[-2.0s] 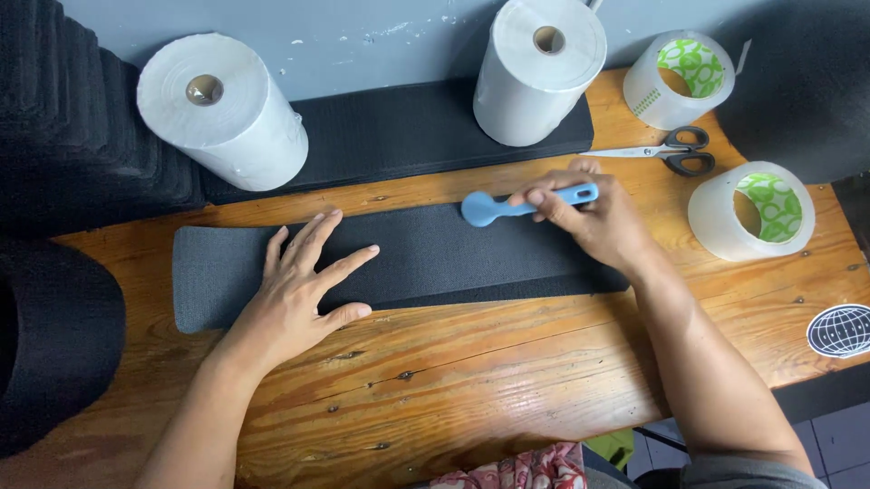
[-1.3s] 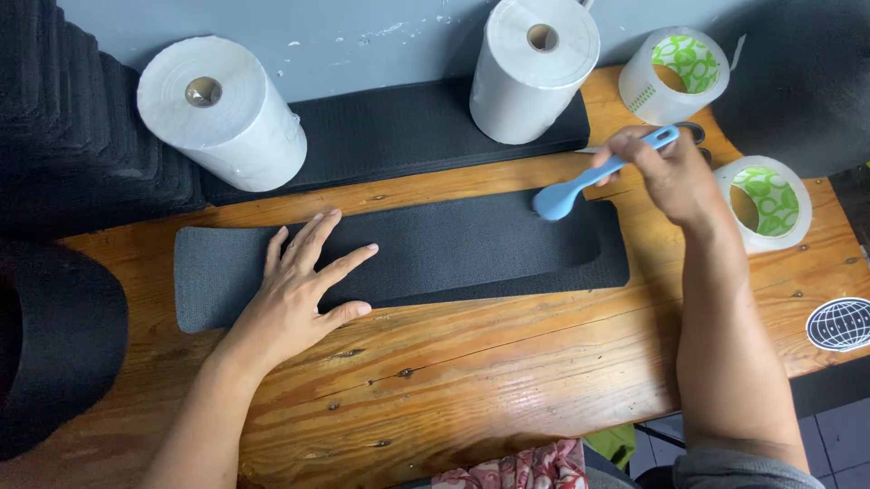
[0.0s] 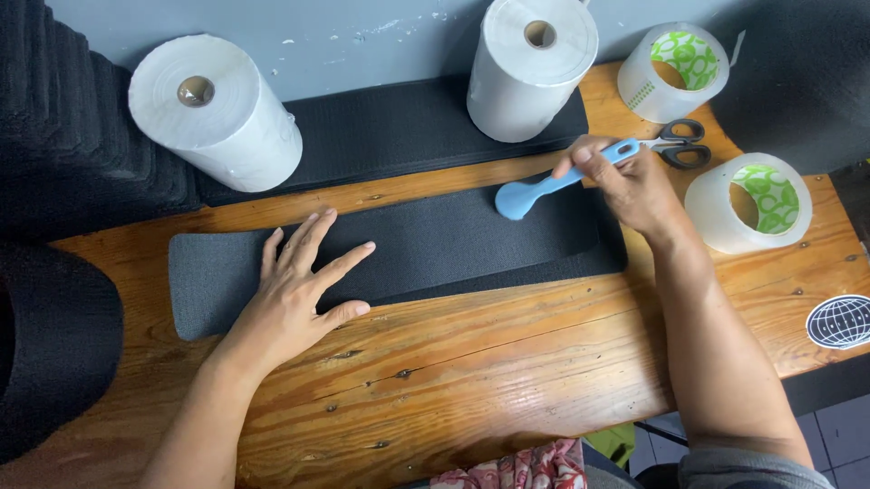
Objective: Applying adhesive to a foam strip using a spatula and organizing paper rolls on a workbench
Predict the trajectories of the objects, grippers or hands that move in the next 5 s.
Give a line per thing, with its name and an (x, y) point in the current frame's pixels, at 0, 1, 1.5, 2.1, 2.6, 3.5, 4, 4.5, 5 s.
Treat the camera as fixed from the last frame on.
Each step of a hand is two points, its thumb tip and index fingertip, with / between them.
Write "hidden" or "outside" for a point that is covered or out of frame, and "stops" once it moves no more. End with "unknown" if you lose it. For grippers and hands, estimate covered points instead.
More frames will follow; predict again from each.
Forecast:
light blue brush: (560, 181) (624, 184) (603, 189) (615, 172) (601, 143) (594, 152) (597, 144) (604, 156) (554, 166)
left hand: (364, 304)/(371, 247) (363, 305)/(371, 248) (363, 302)/(370, 243) (364, 302)/(370, 242) (363, 301)/(372, 243) (372, 294)/(368, 242) (381, 293)/(370, 237) stops
right hand: (578, 151)/(559, 176) (633, 142)/(623, 177) (609, 147)/(598, 181) (629, 126)/(613, 162) (633, 110)/(603, 137) (614, 116)/(589, 138) (621, 110)/(594, 134) (627, 115)/(601, 142) (567, 142)/(544, 155)

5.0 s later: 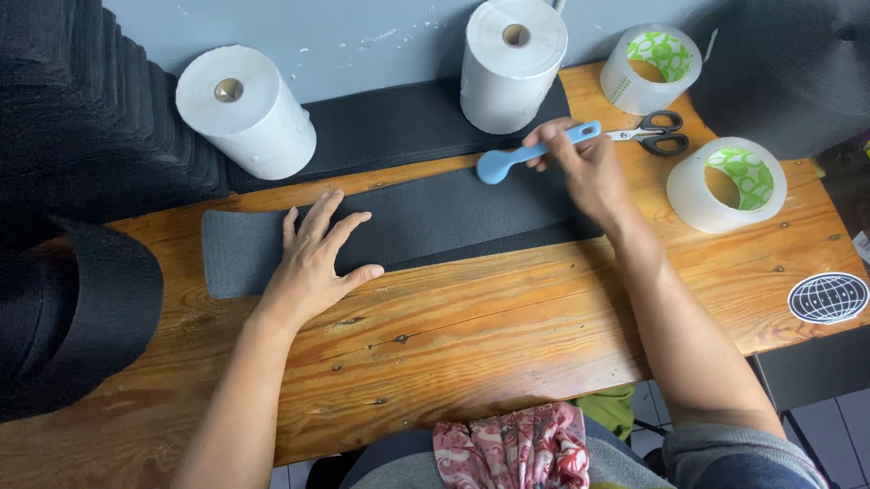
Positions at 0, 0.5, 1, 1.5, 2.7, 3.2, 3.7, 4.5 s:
light blue brush: (533, 151) (518, 151) (469, 173) (452, 191) (571, 173) (535, 156) (513, 156) (619, 187)
plain black strip: (390, 224) (397, 224) (409, 231) (413, 233) (397, 225) stops
left hand: (380, 270)/(368, 217) (390, 270)/(380, 219) (401, 274)/(392, 222) (398, 274)/(386, 205) (373, 271)/(366, 215) (374, 271)/(367, 214) (375, 272)/(366, 216) (372, 278)/(361, 210)
right hand: (541, 128)/(524, 142) (536, 128)/(519, 147) (490, 160)/(479, 170) (464, 183)/(454, 194) (554, 151)/(555, 184) (539, 132)/(527, 156) (521, 135)/(508, 157) (596, 143)/(605, 121)

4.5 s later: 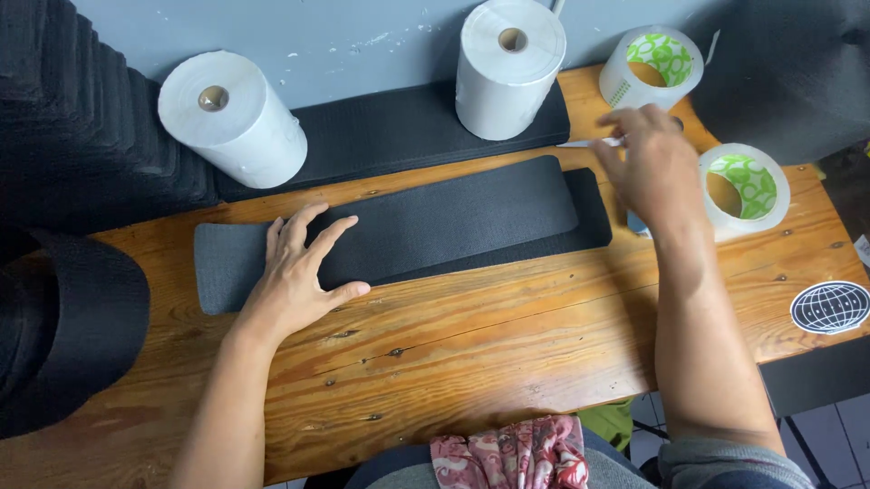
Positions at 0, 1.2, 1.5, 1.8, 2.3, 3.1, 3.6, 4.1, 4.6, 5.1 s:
plain black strip: (389, 232) (398, 230) (407, 234) (405, 229) (408, 222) (403, 211) (408, 221) stops
left hand: (365, 288)/(353, 218) (366, 289)/(345, 208) (369, 290)/(348, 208) (353, 300)/(339, 211) (331, 271)/(308, 202) (299, 246)/(289, 220) (310, 246)/(297, 217) (308, 240)/(299, 233) (316, 237)/(307, 217) (315, 235)/(305, 237)
right hand: (594, 148)/(603, 125) (571, 168)/(581, 178) (589, 162)/(588, 165) (578, 159)/(575, 150) (578, 158)/(575, 155) (521, 209)/(529, 145) (512, 233)/(512, 189) (520, 194)/(529, 197) (501, 236)/(494, 182) (499, 205)/(516, 202)

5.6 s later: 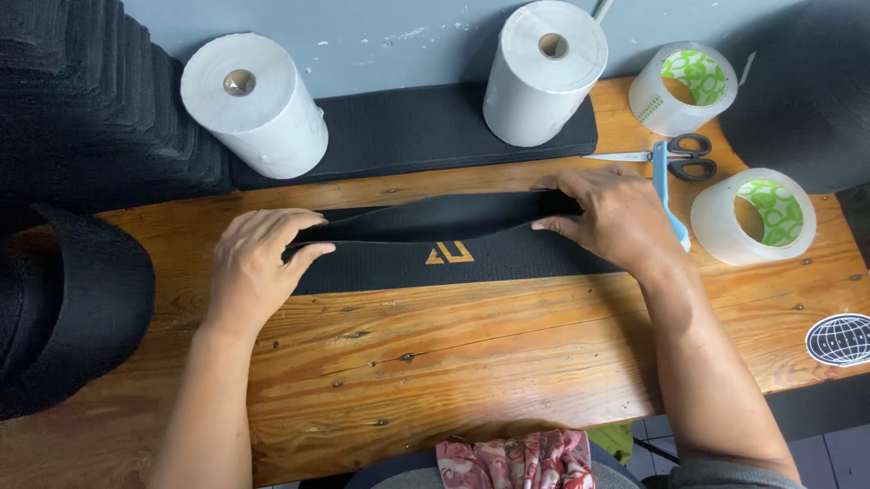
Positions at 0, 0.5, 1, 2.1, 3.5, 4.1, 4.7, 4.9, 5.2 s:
plain black strip: (430, 219) (425, 215) (427, 214) (435, 202) (439, 203) (439, 223) (433, 220) stops
left hand: (328, 244)/(321, 219) (317, 245)/(304, 207) (269, 227)/(251, 234) (255, 231)/(254, 211) (329, 273)/(308, 194) (308, 277)/(316, 239) (303, 231)/(283, 210) (295, 226)/(276, 207) (309, 239)/(291, 206)
right hand: (540, 223)/(541, 185) (564, 215)/(574, 198) (614, 211)/(617, 197) (624, 177)/(626, 158) (641, 158)/(635, 148) (632, 172)/(623, 156) (568, 259)/(555, 170) (552, 288)/(533, 173) (559, 246)/(551, 164)

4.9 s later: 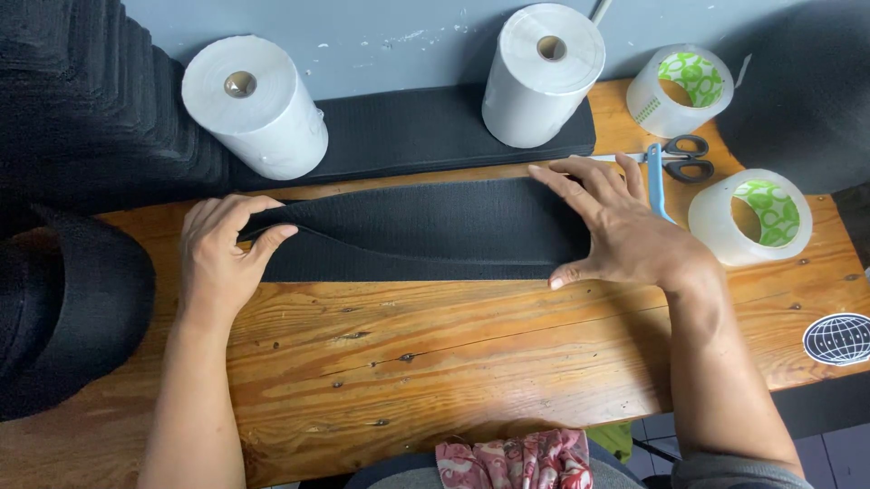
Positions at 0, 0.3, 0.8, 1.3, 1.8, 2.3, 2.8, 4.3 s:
left hand: (296, 227)/(277, 209) (309, 240)/(292, 208) (314, 250)/(317, 202) (333, 237)/(331, 229) (346, 254)/(345, 210) (352, 250)/(346, 245) (324, 250)/(322, 223) (318, 279)/(317, 220)
right hand: (551, 288)/(532, 174) (557, 246)/(550, 165) (532, 236)/(525, 190) (534, 215)/(543, 210) (519, 254)/(509, 201) (506, 229)/(509, 222) (555, 231)/(549, 198) (556, 240)/(551, 194)

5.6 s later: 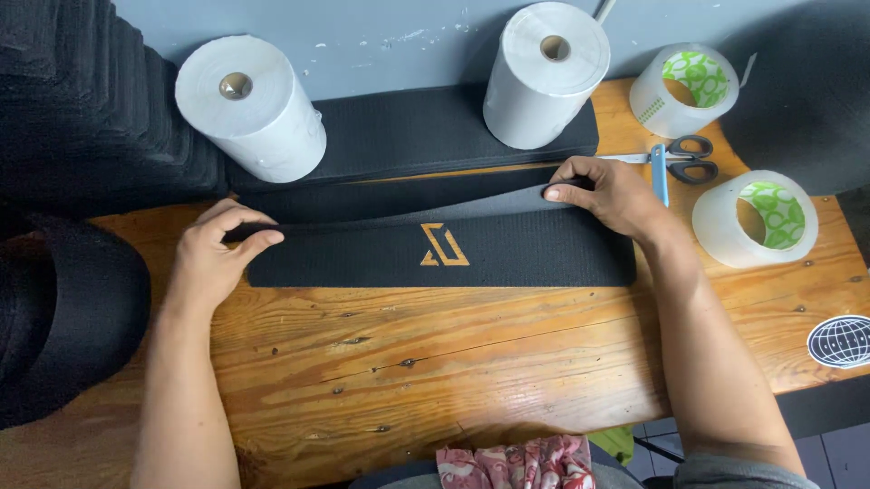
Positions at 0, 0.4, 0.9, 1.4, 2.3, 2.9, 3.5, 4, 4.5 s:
plain black strip: (424, 201) (421, 191) (417, 189) (415, 189) (416, 209) (425, 246) (425, 246) (425, 246) (427, 237)
white roll: (544, 75) (544, 75) (544, 75) (544, 75) (544, 75) (544, 75) (544, 75) (550, 76) (509, 340)
left hand: (281, 229)/(272, 222) (253, 205)/(246, 207) (257, 197)/(241, 199) (259, 196)/(248, 202) (257, 221)/(251, 227) (190, 216)/(219, 237) (330, 279)/(321, 239) (356, 303)/(347, 236) (351, 277)/(345, 237)
right hand: (542, 191)/(548, 188) (576, 178)/(583, 181) (581, 160)/(588, 177) (574, 164)/(590, 180) (581, 185)/(604, 198) (635, 185)/(619, 186) (545, 126)/(591, 40) (533, 95)/(580, 44) (540, 415)/(517, 339)

